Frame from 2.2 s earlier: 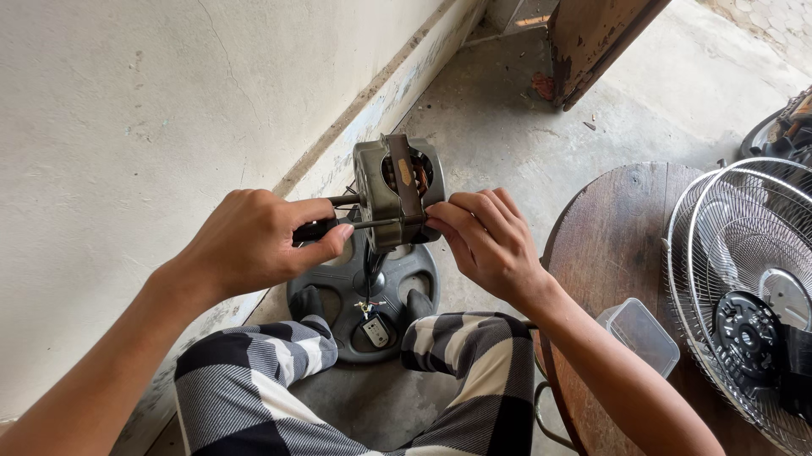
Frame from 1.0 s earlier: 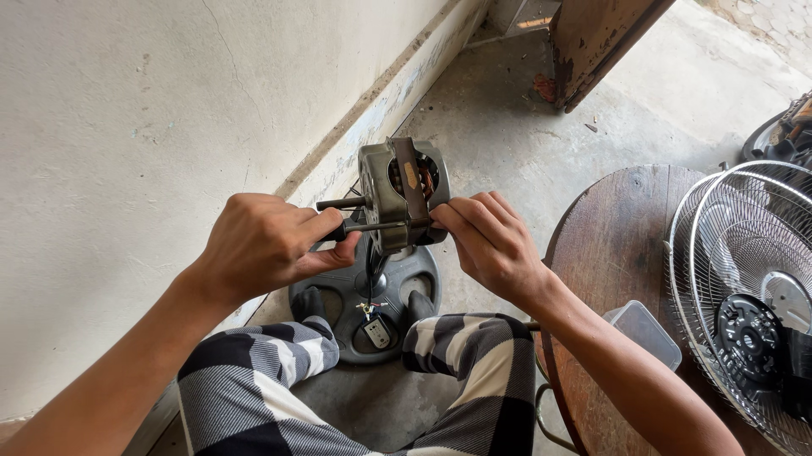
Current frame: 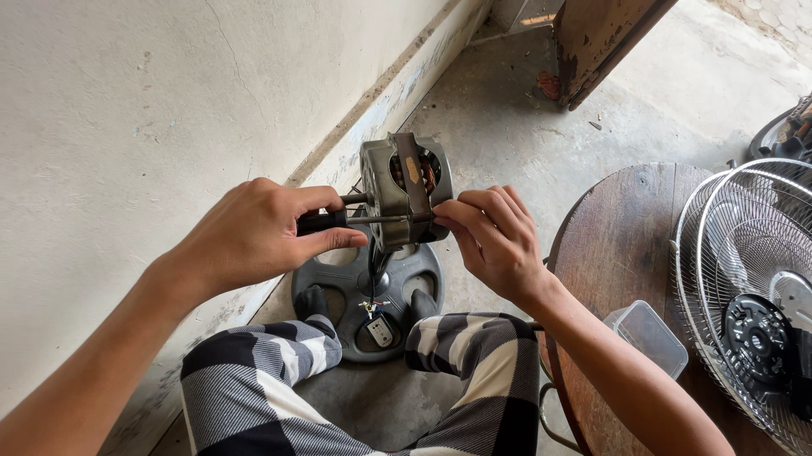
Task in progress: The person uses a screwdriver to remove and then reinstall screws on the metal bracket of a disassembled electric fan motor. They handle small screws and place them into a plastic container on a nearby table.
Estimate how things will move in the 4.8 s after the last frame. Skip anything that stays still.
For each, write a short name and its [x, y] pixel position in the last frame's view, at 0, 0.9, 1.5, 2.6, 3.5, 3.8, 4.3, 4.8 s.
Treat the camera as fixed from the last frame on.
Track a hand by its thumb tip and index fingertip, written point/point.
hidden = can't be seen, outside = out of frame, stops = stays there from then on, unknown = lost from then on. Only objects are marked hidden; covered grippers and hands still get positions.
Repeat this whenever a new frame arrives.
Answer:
black-handled screwdriver: [335, 220] [344, 224] [350, 223] [353, 222] [339, 225] [340, 229] stops
left hand: [356, 248]/[333, 238] [365, 238]/[340, 223] [363, 230]/[332, 210] [339, 231]/[338, 231] [362, 239]/[349, 231] [360, 243]/[343, 230] [361, 237]/[342, 227] [365, 240]/[344, 222]

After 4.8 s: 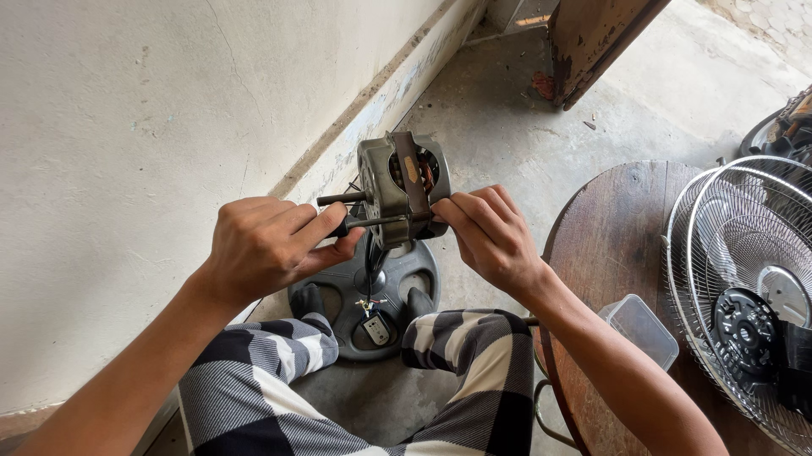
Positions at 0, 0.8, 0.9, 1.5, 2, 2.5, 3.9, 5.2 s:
left hand: [361, 235]/[340, 218] [355, 244]/[338, 211] [350, 244]/[340, 212] [356, 231]/[334, 229] [362, 229]/[336, 221] [361, 224]/[331, 215] [342, 229]/[337, 216] [344, 243]/[345, 214]

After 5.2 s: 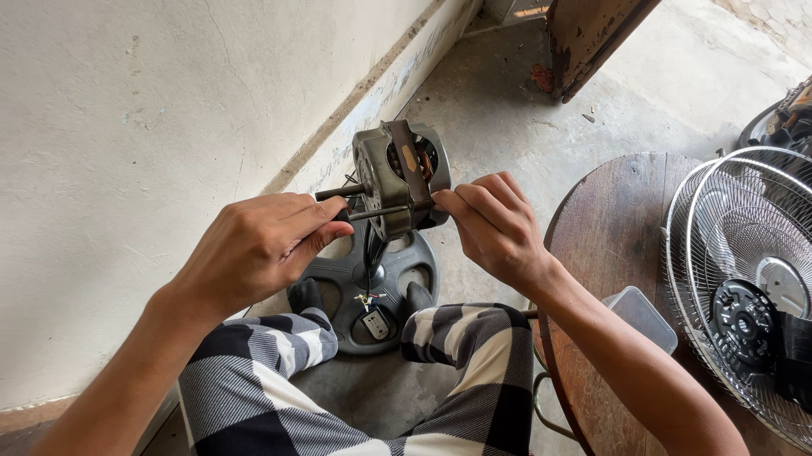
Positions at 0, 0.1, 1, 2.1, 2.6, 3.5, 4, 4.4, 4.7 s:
black-handled screwdriver: [343, 217] [342, 217] [338, 216] [348, 209] [343, 212] [337, 210] [315, 173] [318, 159] [306, 175]
left hand: [340, 237]/[341, 208] [342, 238]/[343, 205] [345, 238]/[345, 203] [376, 231]/[359, 218] [352, 206]/[352, 195] [368, 223]/[350, 206] [348, 172]/[332, 162] [352, 163]/[349, 151] [338, 173]/[340, 163]
right hand: [450, 203]/[440, 196] [450, 203]/[440, 196] [441, 207]/[439, 195] [450, 203]/[442, 195] [446, 205]/[439, 192] [427, 227]/[438, 195] [375, 262]/[441, 207] [385, 249]/[437, 205] [368, 257]/[440, 205]

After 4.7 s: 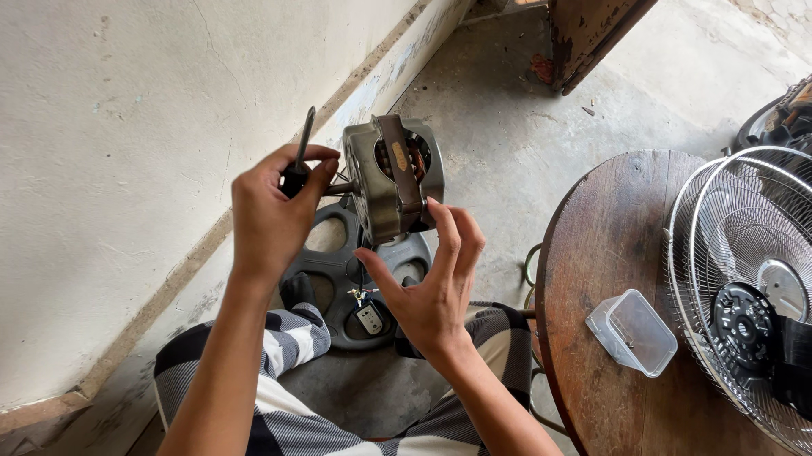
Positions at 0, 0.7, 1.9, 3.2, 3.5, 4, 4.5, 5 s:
black-handled screwdriver: [298, 167] [321, 212] [336, 184] [370, 231] [374, 239] [366, 238] [440, 311] [555, 355]
metal fan motor: [393, 175] [397, 179] [411, 169] [411, 162] [409, 160] [406, 157] [396, 173] [396, 173]
left hand: [332, 166]/[334, 156] [365, 217]/[342, 165] [392, 226]/[363, 148] [386, 229]/[384, 193] [393, 233]/[390, 195] [390, 238]/[381, 194] [460, 310]/[461, 291] [572, 360]/[570, 335]
right hand: [362, 254]/[437, 202] [407, 237]/[458, 181] [440, 213]/[467, 159] [428, 221]/[458, 172] [439, 216]/[460, 171] [445, 240]/[462, 190] [543, 333]/[557, 291] [617, 389]/[632, 362]

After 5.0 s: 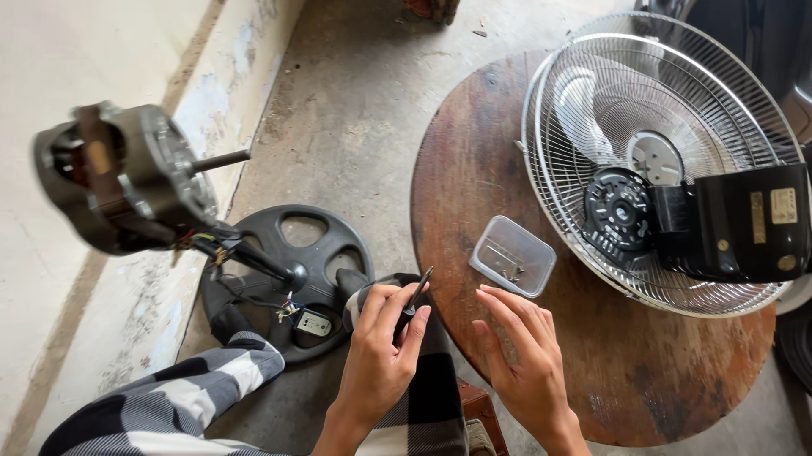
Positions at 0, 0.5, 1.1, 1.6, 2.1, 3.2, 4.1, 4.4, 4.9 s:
black-handled screwdriver: [409, 310] [460, 287] [458, 267] [459, 267] [463, 264] [379, 360] [276, 420] [261, 431] [225, 428]
long metal screw: hidden hidden hidden hidden hidden [419, 344] [316, 404] [303, 400] [270, 398]
left hand: [425, 310]/[423, 285] [476, 295]/[462, 267] [471, 273]/[459, 250] [471, 274]/[461, 249] [476, 270]/[464, 247] [413, 358]/[410, 348] [302, 414]/[312, 402] [291, 428]/[303, 400] [256, 417]/[264, 402]
right hand: [479, 324]/[483, 293] [518, 292]/[522, 272] [504, 278]/[501, 262] [490, 274]/[494, 269] [492, 271]/[499, 267] [431, 361]/[431, 340] [318, 423]/[313, 390] [307, 412]/[305, 381] [282, 401]/[278, 380]

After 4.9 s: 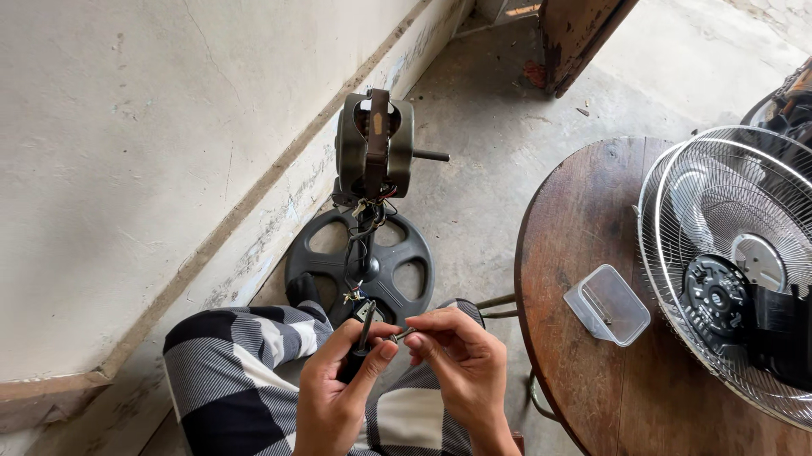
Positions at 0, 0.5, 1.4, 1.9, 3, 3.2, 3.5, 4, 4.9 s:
black-handled screwdriver: [360, 347] [356, 351] [352, 340] [352, 336] [339, 348] [346, 349] [359, 350] [357, 356] [352, 317]
long metal screw: [402, 334] [396, 337] [393, 331] [394, 322] [382, 330] [389, 334] [401, 339] [401, 337] [396, 303]
left hand: [390, 345]/[391, 338] [381, 343]/[383, 335] [385, 341]/[383, 323] [383, 330]/[380, 322] [372, 343]/[368, 321] [376, 345]/[374, 329] [390, 348]/[383, 326] [393, 349]/[391, 329] [381, 308]/[379, 299]
right hand: [414, 339]/[412, 322] [406, 343]/[406, 330] [411, 339]/[410, 325] [407, 331]/[414, 304] [402, 335]/[395, 321] [405, 343]/[400, 326] [419, 349]/[413, 331] [421, 346]/[415, 326] [408, 315]/[414, 289]

